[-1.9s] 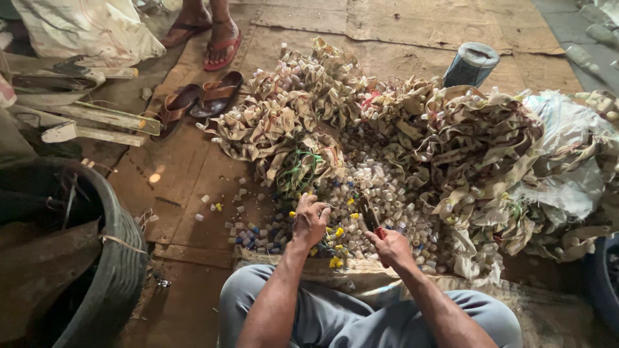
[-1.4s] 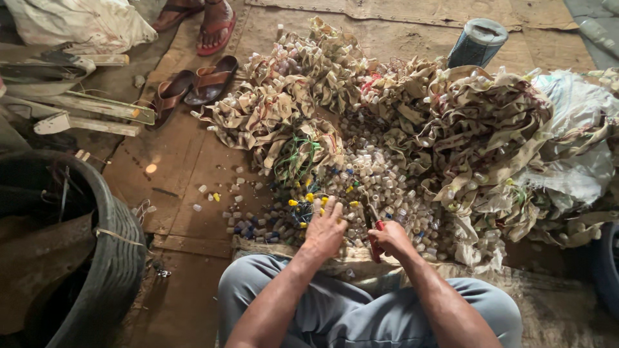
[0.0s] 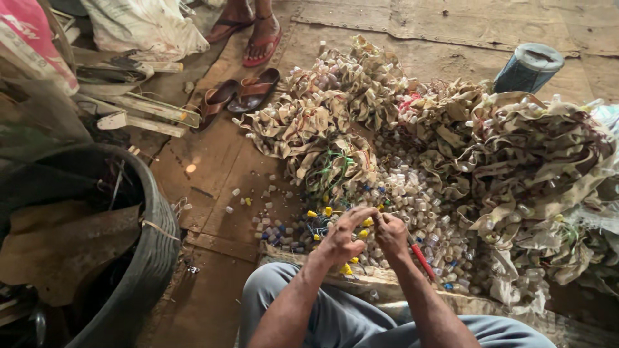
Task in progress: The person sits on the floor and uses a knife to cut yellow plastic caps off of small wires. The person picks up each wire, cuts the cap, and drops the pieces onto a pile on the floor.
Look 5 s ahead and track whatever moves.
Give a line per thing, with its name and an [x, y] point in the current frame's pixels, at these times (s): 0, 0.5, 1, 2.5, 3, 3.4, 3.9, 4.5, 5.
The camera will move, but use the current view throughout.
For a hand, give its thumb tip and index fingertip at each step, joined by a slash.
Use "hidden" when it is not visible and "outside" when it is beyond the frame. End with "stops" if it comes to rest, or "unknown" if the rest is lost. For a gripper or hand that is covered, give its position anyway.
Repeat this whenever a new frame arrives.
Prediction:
red-handled cutting pliers: [415, 250] [415, 250] [415, 250] [415, 250] [397, 246] [392, 227] [377, 244] stops
left hand: [362, 241]/[371, 209] [361, 228]/[365, 224] [362, 226]/[361, 223] [367, 226]/[367, 222] [360, 217]/[360, 217] [360, 217]/[359, 217] [349, 203]/[349, 205] [350, 208]/[351, 208] [349, 208]/[352, 207]
right hand: [374, 210]/[376, 228] [373, 212]/[369, 223] [372, 226]/[367, 215] [377, 214]/[374, 221] [400, 249]/[415, 245] [399, 235]/[397, 240] [381, 270]/[383, 262] [381, 262]/[382, 257] [373, 255]/[374, 257]

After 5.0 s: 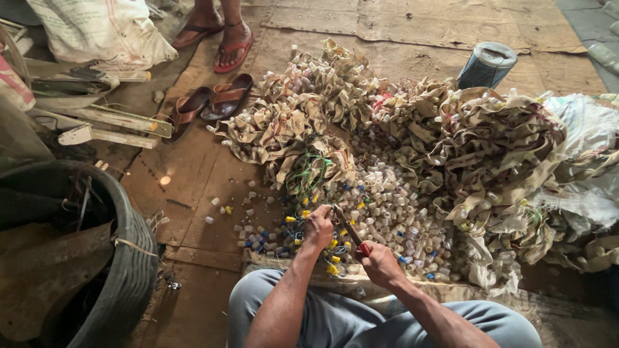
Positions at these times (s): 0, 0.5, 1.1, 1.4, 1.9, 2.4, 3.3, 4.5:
red-handled cutting pliers: [355, 238] [374, 225] [374, 240] [400, 260] stops
left hand: [331, 211]/[333, 209] [330, 208]/[332, 207] [325, 235]/[324, 228] [325, 224]/[324, 217] [328, 224]/[331, 219] [333, 229]/[339, 218] [335, 232]/[340, 208] [340, 222]/[340, 222]
right hand: [356, 254]/[358, 257] [371, 237]/[376, 247] [371, 246]/[380, 237] [354, 232]/[358, 219] [347, 244]/[344, 238] [351, 233]/[343, 225] [351, 227]/[347, 223] [366, 225]/[375, 224]

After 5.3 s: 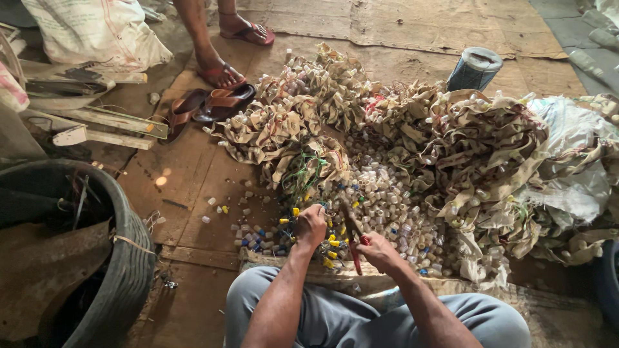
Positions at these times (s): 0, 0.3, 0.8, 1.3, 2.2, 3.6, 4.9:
red-handled cutting pliers: [352, 233] [347, 233] [347, 233] [368, 220] [386, 238] [407, 249] [407, 249]
bunch of wires with yellow caps: [313, 234] [314, 235] [315, 235] [316, 228] [321, 242] [325, 222] [319, 223]
left hand: [323, 208]/[323, 209] [322, 207]/[322, 208] [323, 211]/[325, 214] [325, 207]/[325, 207] [313, 207]/[310, 207] [347, 226]/[348, 219] [342, 222]/[342, 218]
right hand: [357, 247]/[356, 253] [352, 253]/[354, 254] [345, 249]/[355, 246] [358, 229]/[364, 245] [362, 230]/[374, 224] [353, 215]/[353, 225] [373, 216]/[373, 204]

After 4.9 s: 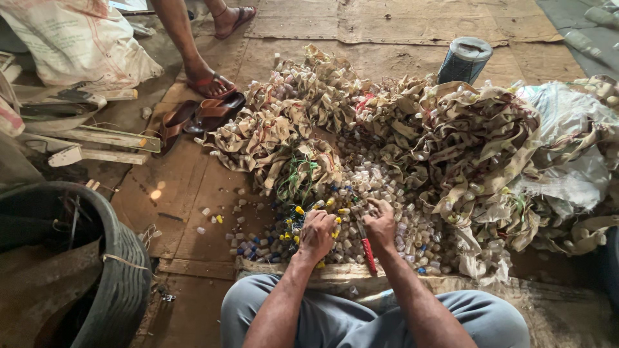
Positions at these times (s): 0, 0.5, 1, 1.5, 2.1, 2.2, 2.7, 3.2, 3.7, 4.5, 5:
red-handled cutting pliers: [367, 246] [367, 246] [367, 246] [361, 244] [342, 228] [343, 237] [342, 233] [345, 236] [345, 236] [358, 231] [375, 241]
left hand: [334, 224]/[334, 219] [327, 228]/[330, 210] [331, 224]/[332, 222] [332, 217]/[331, 216] [326, 209]/[325, 210] [326, 208]/[325, 210] [325, 212]/[327, 211] [324, 214]/[327, 213] [324, 213]/[327, 212] [311, 196]/[308, 192] [335, 214]/[336, 211]
right hand: [365, 216]/[364, 203] [354, 214]/[352, 222] [358, 221]/[364, 220] [362, 246]/[382, 237] [367, 244]/[367, 244] [365, 255]/[367, 252] [360, 258]/[365, 256] [362, 256]/[367, 253] [357, 253]/[357, 255] [361, 242]/[361, 249] [370, 238]/[379, 234]

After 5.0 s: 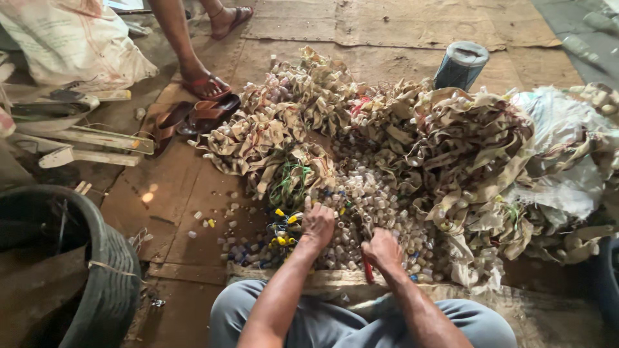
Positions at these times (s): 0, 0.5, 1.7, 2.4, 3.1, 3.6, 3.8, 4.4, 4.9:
left hand: [329, 218]/[330, 215] [320, 245]/[325, 235] [326, 232]/[329, 226] [324, 229]/[327, 221] [321, 229]/[328, 215] [327, 231]/[329, 225] [327, 229]/[328, 230] [332, 233]/[330, 220] [331, 226]/[331, 223]
right hand: [363, 243]/[372, 238] [331, 230]/[330, 239] [341, 225]/[340, 225] [335, 226]/[334, 224] [339, 224]/[337, 220] [341, 222]/[340, 218] [339, 225]/[338, 219] [346, 217]/[344, 216] [367, 221]/[367, 212]

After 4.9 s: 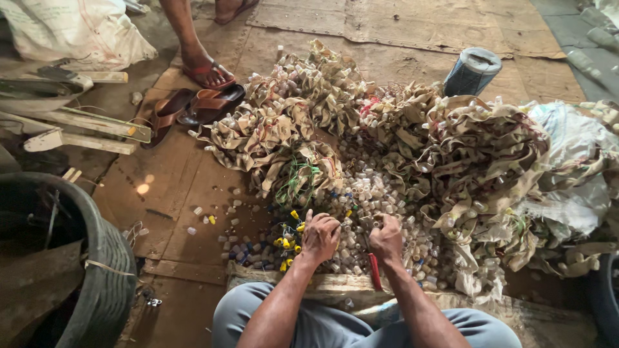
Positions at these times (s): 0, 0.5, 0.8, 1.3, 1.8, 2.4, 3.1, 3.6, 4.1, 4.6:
red-handled cutting pliers: [373, 256] [363, 260] [350, 265] [347, 254] [349, 252] [375, 238] [373, 248] [386, 251] stops
bunch of wires with yellow caps: [301, 236] [299, 241] [299, 241] [299, 239] [300, 240] [300, 238] [308, 230] [303, 232] [305, 238] [309, 248]
left hand: [338, 229]/[338, 226] [335, 224]/[334, 222] [333, 222]/[332, 219] [333, 222]/[333, 219] [334, 225]/[334, 220] [333, 231]/[333, 233] [315, 210]/[313, 201] [321, 226]/[319, 220] [324, 223]/[323, 220] [324, 234]/[330, 221]
right hand: [375, 226]/[374, 216] [366, 261]/[371, 269] [361, 265]/[362, 272] [346, 260]/[349, 262] [343, 256]/[352, 268] [366, 239]/[367, 247] [368, 250]/[381, 251] [337, 241]/[344, 230] [331, 240]/[332, 229] [334, 235]/[341, 221]

